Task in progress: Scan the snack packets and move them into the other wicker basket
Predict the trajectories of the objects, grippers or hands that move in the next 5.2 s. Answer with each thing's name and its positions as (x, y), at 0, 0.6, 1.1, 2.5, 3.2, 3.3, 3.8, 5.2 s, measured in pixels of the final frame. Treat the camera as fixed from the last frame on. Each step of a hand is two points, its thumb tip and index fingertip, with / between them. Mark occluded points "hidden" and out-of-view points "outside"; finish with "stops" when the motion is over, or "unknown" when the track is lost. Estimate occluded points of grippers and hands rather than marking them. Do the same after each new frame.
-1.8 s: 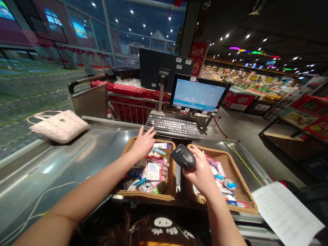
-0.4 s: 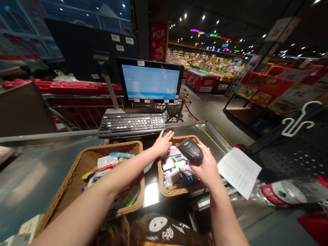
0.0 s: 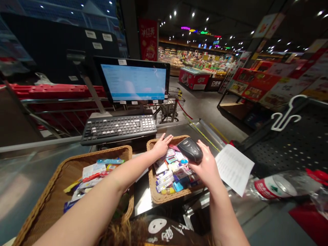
black barcode scanner: (190, 150) (191, 149) (191, 150) (162, 141) (111, 163) (109, 164) (109, 170) (143, 166)
white and purple snack stick: hidden hidden hidden (130, 140) (86, 145) (86, 145) (86, 154) (111, 181)
left hand: (167, 150)/(168, 149) (165, 154)/(172, 149) (167, 157)/(167, 154) (115, 145)/(114, 143) (66, 154)/(65, 151) (65, 155)/(64, 152) (68, 164)/(67, 161) (116, 188)/(117, 177)
right hand: (190, 160)/(192, 146) (191, 159)/(194, 145) (191, 161)/(193, 145) (161, 155)/(158, 135) (119, 175)/(107, 161) (118, 177)/(105, 164) (117, 183)/(107, 170) (147, 179)/(141, 165)

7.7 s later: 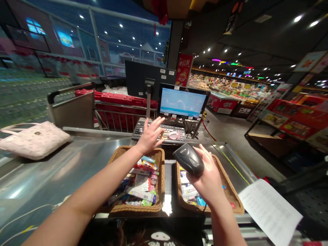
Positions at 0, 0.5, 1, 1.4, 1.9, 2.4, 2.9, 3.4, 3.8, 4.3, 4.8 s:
black barcode scanner: (189, 159) (175, 162) (168, 163) (167, 163) (164, 165) (169, 165) (207, 167) (234, 171) (237, 170) (235, 171) (228, 171)
pink and cream paddle-shaped snack packet: (171, 135) (155, 135) (146, 137) (143, 144) (137, 167) (136, 175) stops
white and purple snack stick: hidden hidden hidden hidden hidden hidden hidden hidden hidden (192, 180) (194, 164)
left hand: (164, 138)/(164, 133) (149, 137)/(149, 132) (141, 141)/(141, 136) (138, 147)/(138, 143) (133, 170)/(133, 165) (133, 177)/(135, 166) (178, 179)/(179, 167) (211, 198)/(205, 188) (209, 193)/(200, 184) (200, 177)/(199, 179) (193, 157)/(193, 159)
right hand: (192, 171)/(188, 155) (178, 174)/(173, 159) (171, 174)/(166, 160) (170, 175)/(165, 161) (168, 176)/(162, 165) (172, 176)/(167, 164) (207, 177)/(208, 163) (231, 180)/(236, 166) (234, 180)/(239, 167) (233, 180)/(236, 166) (229, 182)/(231, 167)

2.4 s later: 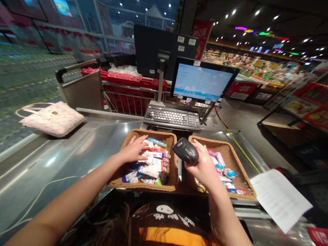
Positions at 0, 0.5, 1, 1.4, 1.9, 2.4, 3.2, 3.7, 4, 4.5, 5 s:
black barcode scanner: (186, 151) (228, 156) (259, 162) (263, 162) (260, 162) (252, 162) (224, 154) (211, 152) (201, 148) (188, 147) (190, 148)
white and purple snack stick: hidden hidden hidden hidden (202, 165) (207, 150) (200, 132) (186, 131) (173, 136) (160, 157) (162, 165)
left hand: (147, 159)/(147, 148) (192, 164)/(193, 153) (221, 183)/(216, 173) (220, 178)/(211, 169) (212, 163)/(210, 165) (208, 144)/(207, 146) (201, 119)/(199, 122) (184, 118)/(183, 121) (171, 123)/(170, 126) (158, 144)/(158, 147) (161, 148)/(165, 143)
right hand: (189, 162)/(184, 150) (227, 166)/(229, 152) (255, 171)/(263, 158) (257, 171)/(265, 158) (256, 171)/(262, 158) (251, 173)/(256, 159) (227, 166)/(224, 151) (215, 163)/(210, 149) (205, 161)/(200, 148) (192, 158)/(187, 147) (194, 159)/(189, 147)

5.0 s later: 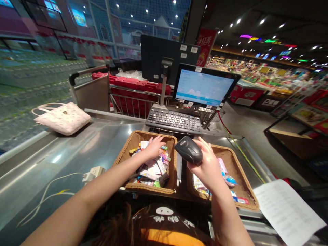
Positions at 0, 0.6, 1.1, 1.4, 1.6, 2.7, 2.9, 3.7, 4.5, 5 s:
black barcode scanner: (189, 150) (229, 156) (268, 167) (271, 171) (271, 171) (220, 146) (206, 143) (187, 147) (180, 149) (171, 152)
round blue and white snack packet: hidden hidden (225, 172) (228, 170) (229, 169) (193, 127) (182, 124) (167, 123) (157, 133) (142, 145)
left hand: (162, 150)/(166, 146) (193, 154)/(195, 148) (220, 171)/(221, 165) (228, 173)/(230, 173) (229, 171)/(231, 173) (185, 123)/(182, 125) (174, 121)/(172, 124) (160, 121)/(159, 122) (150, 130)/(150, 132) (136, 141)/(136, 144)
right hand: (192, 162)/(188, 150) (229, 167)/(230, 151) (262, 175)/(269, 162) (265, 178)/(275, 165) (266, 178)/(274, 165) (220, 158)/(221, 143) (207, 155)/(205, 140) (190, 157)/(186, 144) (184, 160)/(179, 148) (175, 163)/(170, 151)

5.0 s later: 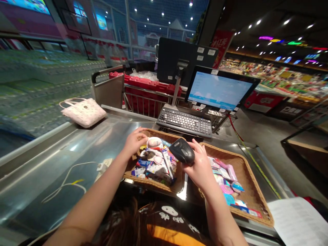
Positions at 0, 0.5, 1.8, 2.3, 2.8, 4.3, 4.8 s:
black barcode scanner: (182, 152) (170, 153) (239, 169) (257, 171) (262, 174) (215, 157) (209, 156)
round blue and white snack packet: (154, 142) (144, 151) stops
light blue snack packet: (229, 200) (229, 200) hidden hidden hidden (198, 124) (191, 123)
left hand: (148, 138)/(148, 141) (139, 147)/(139, 150) (221, 169)/(227, 161) unknown
right hand: (186, 163)/(181, 151) (174, 164)/(169, 150) (238, 181)/(242, 163) (254, 183)/(261, 167) (259, 185)/(267, 170) (217, 169)/(217, 153) (210, 167)/(208, 152)

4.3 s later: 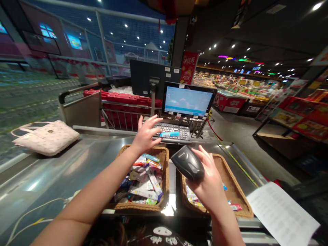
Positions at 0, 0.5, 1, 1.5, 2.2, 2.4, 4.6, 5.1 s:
black barcode scanner: (188, 163) (182, 164) (177, 162) (172, 162) (169, 168) (168, 169) (227, 171) (228, 172)
light blue snack packet: (169, 135) (164, 135) (158, 140) (154, 151) (156, 175) stops
left hand: (160, 137)/(162, 135) (154, 136)/(155, 135) (149, 141)/(150, 140) (145, 153)/(145, 152) (146, 173)/(148, 171) (149, 176)/(151, 174) (200, 190)/(200, 188) (199, 196)/(201, 189)
right hand: (191, 175)/(187, 160) (185, 174)/(181, 160) (180, 173)/(176, 158) (174, 172)/(171, 160) (171, 178)/(167, 167) (171, 179)/(167, 168) (227, 181)/(228, 166) (229, 183)/(230, 167)

